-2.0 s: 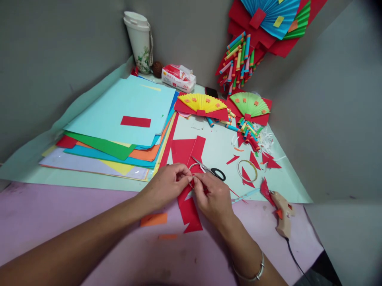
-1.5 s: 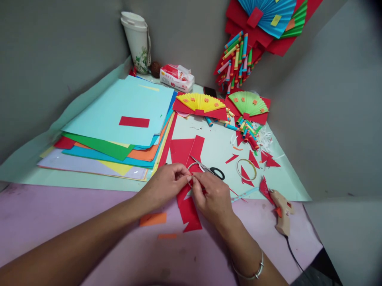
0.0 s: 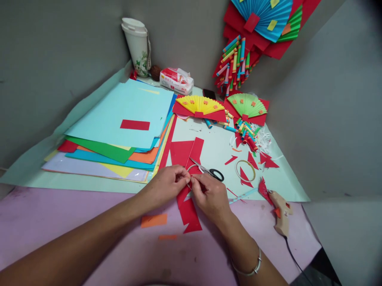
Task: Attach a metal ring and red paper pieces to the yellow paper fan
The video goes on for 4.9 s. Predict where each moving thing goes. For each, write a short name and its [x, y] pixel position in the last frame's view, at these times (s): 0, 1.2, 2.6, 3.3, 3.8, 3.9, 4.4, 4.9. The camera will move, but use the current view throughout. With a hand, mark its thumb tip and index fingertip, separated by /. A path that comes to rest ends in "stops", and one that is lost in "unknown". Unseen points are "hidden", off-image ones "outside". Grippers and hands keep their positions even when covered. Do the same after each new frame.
left hand: [189, 178]/[189, 183] [191, 176]/[188, 179] [192, 174]/[189, 177] [192, 171]/[189, 179] [195, 177]/[192, 181] stops
right hand: [195, 180]/[188, 181] [195, 183]/[188, 181] [191, 182]/[191, 179] [192, 181]/[192, 180] [197, 178]/[197, 176] [197, 179]/[196, 176] [198, 180]/[193, 178] [198, 180]/[193, 178]

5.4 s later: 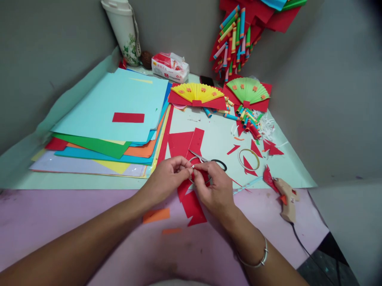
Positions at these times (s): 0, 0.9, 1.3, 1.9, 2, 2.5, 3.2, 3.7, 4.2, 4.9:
left hand: [193, 170]/[191, 172] [193, 170]/[191, 173] [193, 169]/[191, 173] [191, 169]/[190, 173] [191, 169]/[189, 173] [192, 170]/[190, 175] [192, 169]/[192, 174] [191, 169]/[191, 175] [191, 170]/[191, 175] [191, 172]/[189, 179]

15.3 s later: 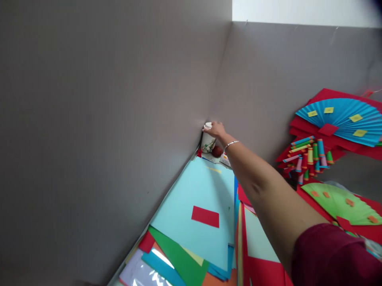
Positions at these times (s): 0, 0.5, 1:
white lidded cup with floral print: [208, 138] [211, 135] [258, 156]
right hand: [203, 130]/[212, 124] [210, 128]/[219, 120] [264, 141]/[270, 108]

